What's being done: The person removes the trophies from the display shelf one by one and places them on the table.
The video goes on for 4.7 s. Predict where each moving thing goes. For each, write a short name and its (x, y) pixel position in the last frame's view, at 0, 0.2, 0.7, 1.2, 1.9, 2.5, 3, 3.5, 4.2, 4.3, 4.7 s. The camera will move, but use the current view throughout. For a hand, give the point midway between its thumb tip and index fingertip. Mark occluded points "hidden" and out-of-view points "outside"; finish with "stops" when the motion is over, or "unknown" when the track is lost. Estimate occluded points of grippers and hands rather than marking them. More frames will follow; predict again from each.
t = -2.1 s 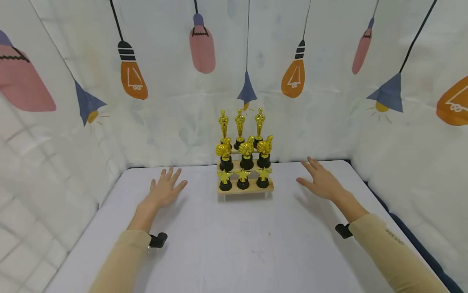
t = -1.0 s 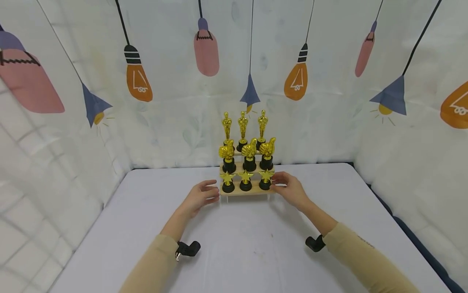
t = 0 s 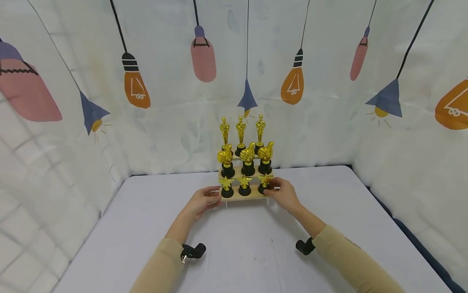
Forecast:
gold star trophy: (264, 184) (264, 184) (265, 185) (260, 190) (248, 203) (233, 216) (230, 215) stops
right hand: (260, 187) (260, 188) (259, 190) (255, 195) (242, 210) (227, 221) (223, 221) (224, 219) (240, 213) (241, 209) (247, 196)

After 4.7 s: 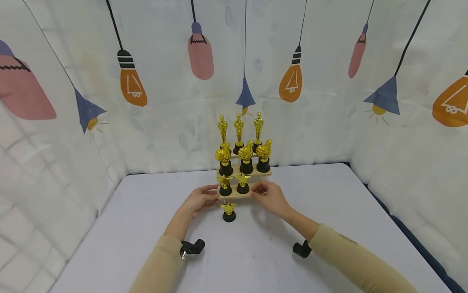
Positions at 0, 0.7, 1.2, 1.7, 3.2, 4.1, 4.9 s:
gold star trophy: (243, 184) (243, 184) (243, 184) (242, 185) (247, 193) (247, 206) (246, 209)
right hand: (245, 194) (240, 188) (237, 189) (236, 190) (241, 198) (240, 211) (238, 209)

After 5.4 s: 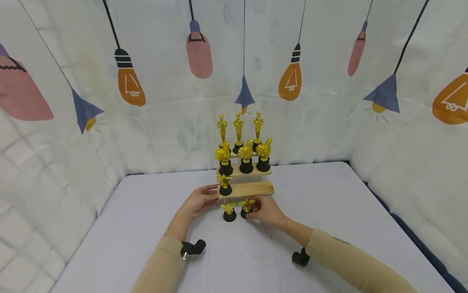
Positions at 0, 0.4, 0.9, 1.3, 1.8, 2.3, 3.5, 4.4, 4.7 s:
right hand: (241, 212) (243, 210) (244, 203) (244, 196) (236, 190) (228, 189) (219, 190) (215, 191) (215, 191)

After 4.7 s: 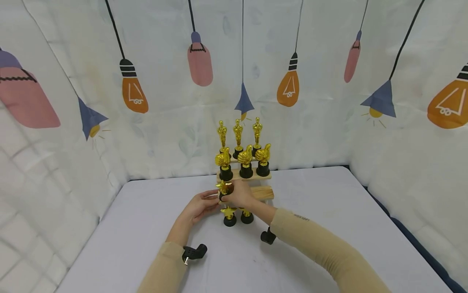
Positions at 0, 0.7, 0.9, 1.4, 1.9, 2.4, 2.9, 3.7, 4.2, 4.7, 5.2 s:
gold star trophy: (224, 190) (236, 189) (240, 189) (249, 191) (256, 193) (263, 197) (268, 205) (267, 210) stops
right hand: (215, 195) (229, 194) (233, 195) (242, 197) (249, 198) (257, 203) (261, 211) (260, 217) (259, 217) (270, 210) (270, 188)

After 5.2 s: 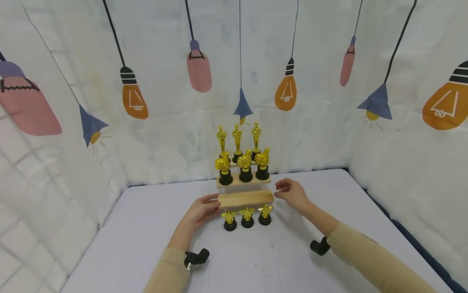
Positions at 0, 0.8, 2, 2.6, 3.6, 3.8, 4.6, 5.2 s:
gold thumbs-up trophy: (262, 164) (262, 164) (265, 165) (268, 169) (264, 185) (261, 190) (248, 206) (240, 220)
right hand: (270, 192) (259, 170) (259, 171) (263, 174) (257, 191) (255, 195) (242, 211) (233, 227)

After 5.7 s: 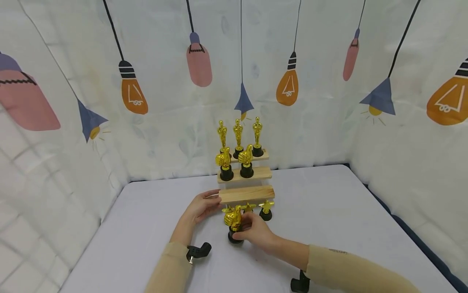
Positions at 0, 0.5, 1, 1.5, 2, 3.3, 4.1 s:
right hand: (227, 231) (225, 233) (225, 232) (234, 231) (244, 206) (247, 166) (242, 167)

